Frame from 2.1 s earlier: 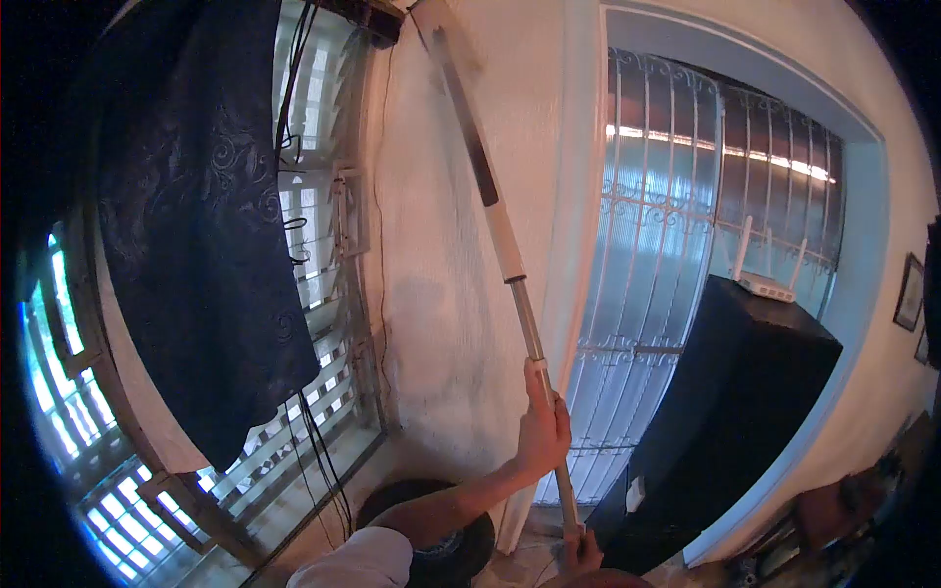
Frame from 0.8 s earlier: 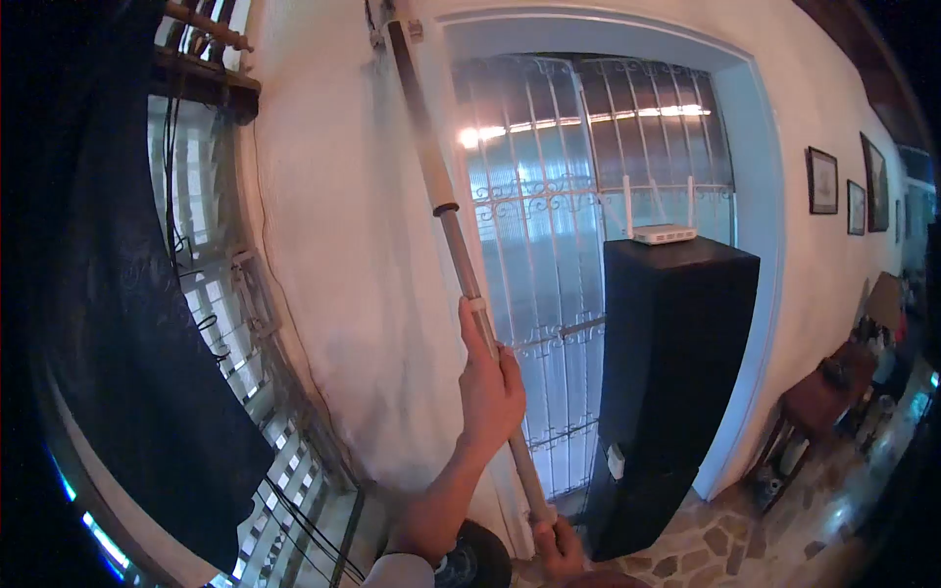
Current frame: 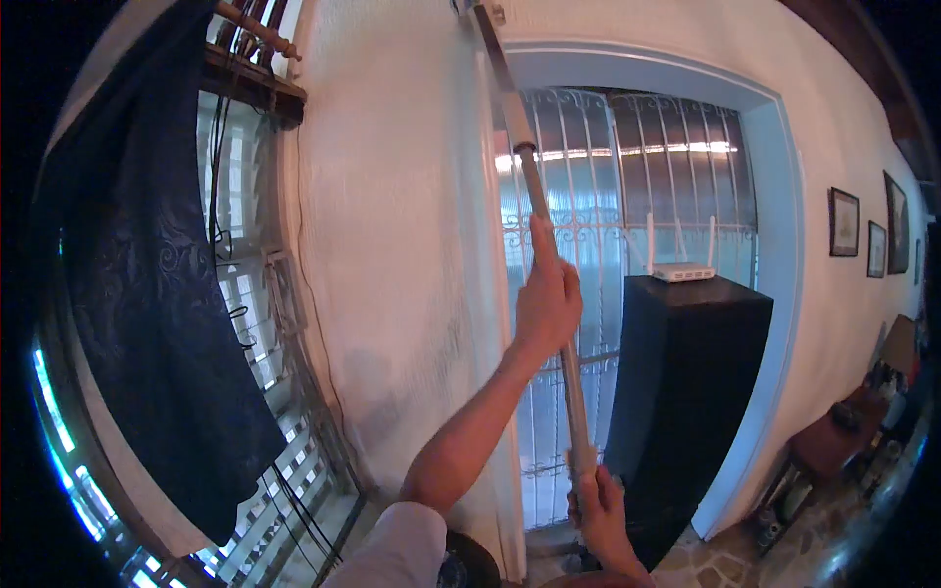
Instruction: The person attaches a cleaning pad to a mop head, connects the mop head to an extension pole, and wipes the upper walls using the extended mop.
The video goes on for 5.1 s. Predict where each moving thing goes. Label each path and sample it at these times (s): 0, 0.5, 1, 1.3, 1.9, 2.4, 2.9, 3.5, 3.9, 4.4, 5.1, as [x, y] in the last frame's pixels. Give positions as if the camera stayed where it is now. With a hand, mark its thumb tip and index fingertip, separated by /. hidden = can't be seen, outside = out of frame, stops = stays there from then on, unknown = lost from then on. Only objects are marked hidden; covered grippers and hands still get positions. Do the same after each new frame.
long-handled flat mop with cleaning pad: [538, 198] [527, 328] [509, 311] [498, 404] [538, 225] [655, 316] [672, 332] [746, 332] [684, 338] [695, 341] [729, 326]
left hand: [567, 269]/[527, 222] [571, 441]/[532, 401] [554, 423]/[511, 385] [571, 508]/[532, 482] [575, 317]/[537, 259] [687, 435]/[656, 383] [700, 451]/[676, 399] [762, 439]/[744, 388] [738, 454]/[712, 407] [735, 459]/[709, 405] [757, 436]/[736, 379]
right hand: [585, 476]/[574, 483] [583, 554]/[577, 554] [581, 559]/[577, 557] [600, 577]/[596, 579] [607, 497]/[595, 505] [636, 568]/[626, 576] [653, 579]/[645, 583] outside outside outside outside

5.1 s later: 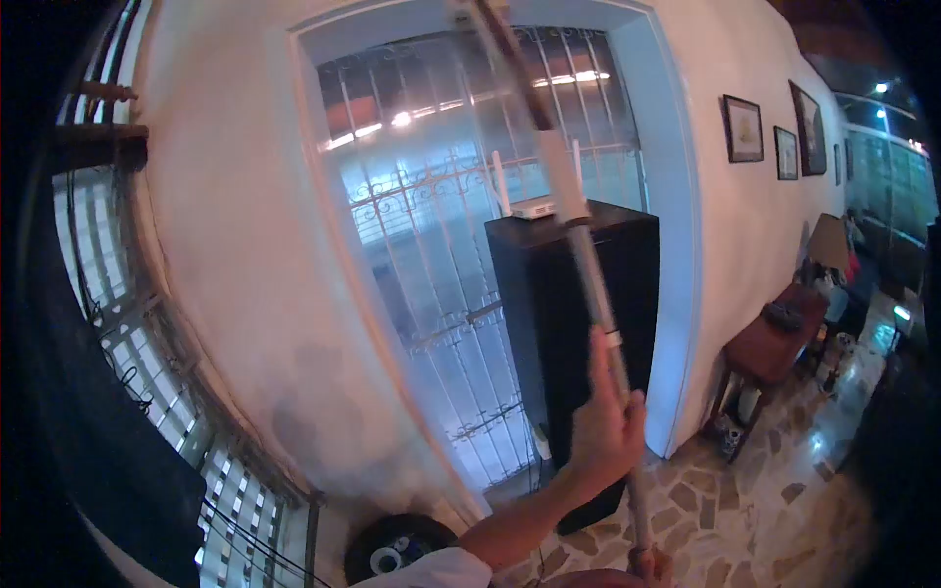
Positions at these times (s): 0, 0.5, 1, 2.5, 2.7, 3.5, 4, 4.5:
long-handled flat mop with cleaning pad: [588, 265] [546, 284] [603, 287] [620, 317] [617, 287] [586, 249] [642, 168] [688, 143]
left hand: [640, 396]/[591, 335] [616, 416]/[558, 368] [658, 408]/[606, 354] [659, 416]/[640, 387] [652, 382]/[624, 350] [625, 304]/[609, 281] [675, 210]/[642, 185] [704, 174]/[669, 151]
right hand: [632, 558]/[636, 546] [639, 559]/[641, 555] [670, 578]/[668, 578] [723, 550]/[729, 543] [702, 537]/[708, 528] [640, 525]/[649, 512] [700, 476]/[699, 475] [744, 426]/[735, 433]

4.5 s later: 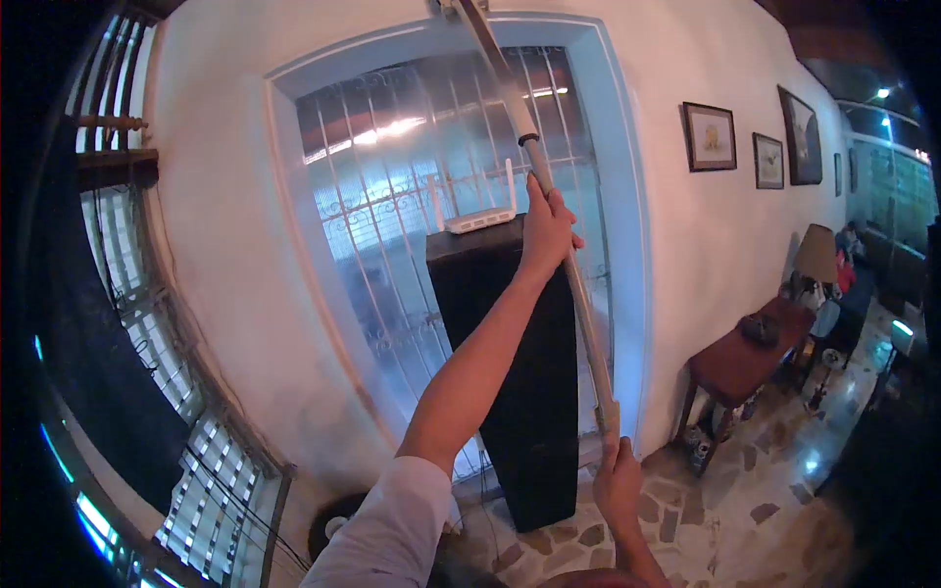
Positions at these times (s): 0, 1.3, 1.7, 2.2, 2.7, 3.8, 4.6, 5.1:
long-handled flat mop with cleaning pad: [538, 165] [568, 157] [569, 211] [570, 238] [628, 206] [610, 69] [702, 98] [701, 92]
left hand: [560, 191]/[533, 173] [587, 183]/[570, 172] [596, 240]/[580, 225] [603, 267]/[592, 257] [650, 236]/[628, 221] [623, 100]/[598, 75] [712, 148]/[691, 119] [712, 148]/[690, 116]
right hand: [611, 438]/[613, 445] [639, 428]/[644, 433] [643, 469]/[645, 472] [679, 478]/[686, 475] [696, 458]/[695, 461] [652, 215]/[657, 197] [739, 251]/[731, 241] [750, 253]/[739, 242]

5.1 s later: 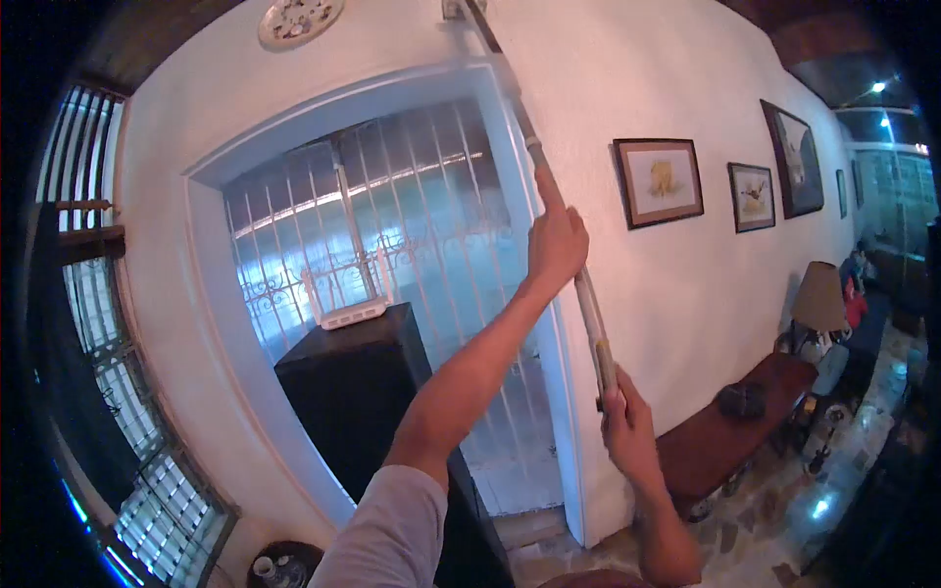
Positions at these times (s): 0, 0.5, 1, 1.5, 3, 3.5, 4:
long-handled flat mop with cleaning pad: [526, 129] [548, 115] [519, 179] [473, 93] [471, 143] [420, 145] [192, 270]
left hand: [574, 214]/[531, 172] [580, 239]/[568, 181] [590, 278]/[582, 250] [536, 149]/[521, 135] [532, 219]/[535, 207] [486, 267]/[483, 264] [254, 325]/[246, 327]
right hand: [613, 390]/[611, 365] [634, 306]/[624, 295] [633, 452]/[629, 433] [604, 313]/[592, 310] [599, 429]/[591, 412] [578, 498]/[571, 479] [354, 518]/[362, 497]

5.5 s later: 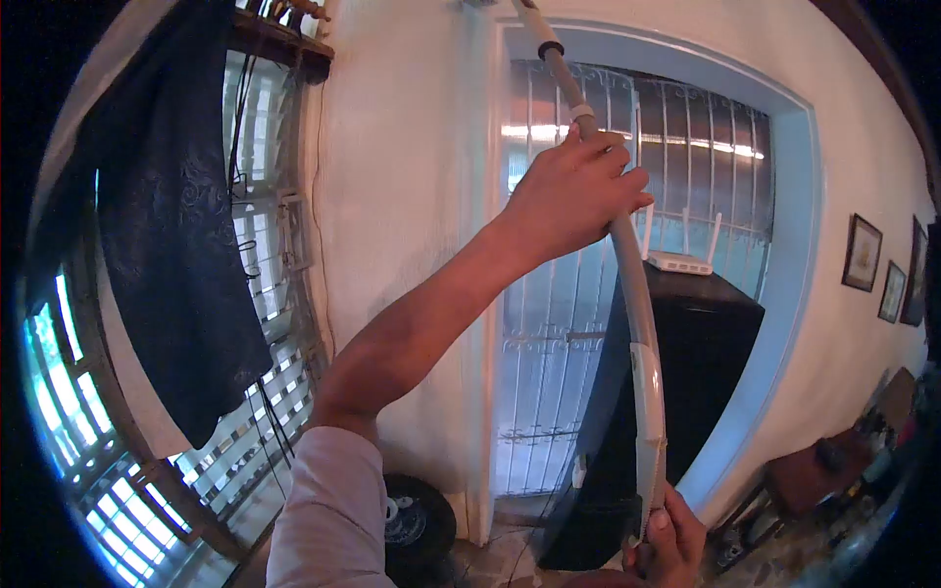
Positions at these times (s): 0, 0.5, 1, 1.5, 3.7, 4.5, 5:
long-handled flat mop with cleaning pad: [576, 103] [589, 169] [571, 361] [586, 456] hidden hidden outside
left hand: [638, 203]/[618, 188] [543, 123]/[538, 114] [589, 257]/[588, 258] [619, 534]/[608, 516] unknown
right hand: [661, 508]/[640, 480] [597, 544]/[604, 522] outside [597, 502]/[619, 464] unknown

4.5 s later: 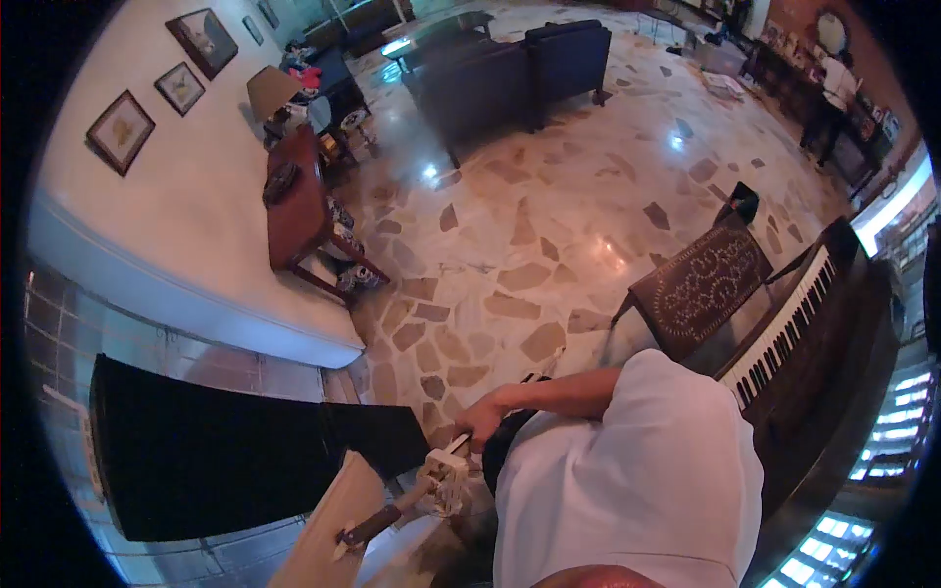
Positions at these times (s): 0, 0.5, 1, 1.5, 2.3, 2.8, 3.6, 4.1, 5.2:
long-handled flat mop with cleaning pad: hidden [404, 457] [344, 478] [334, 499] [330, 495] [313, 486] [310, 476] [330, 449] hidden

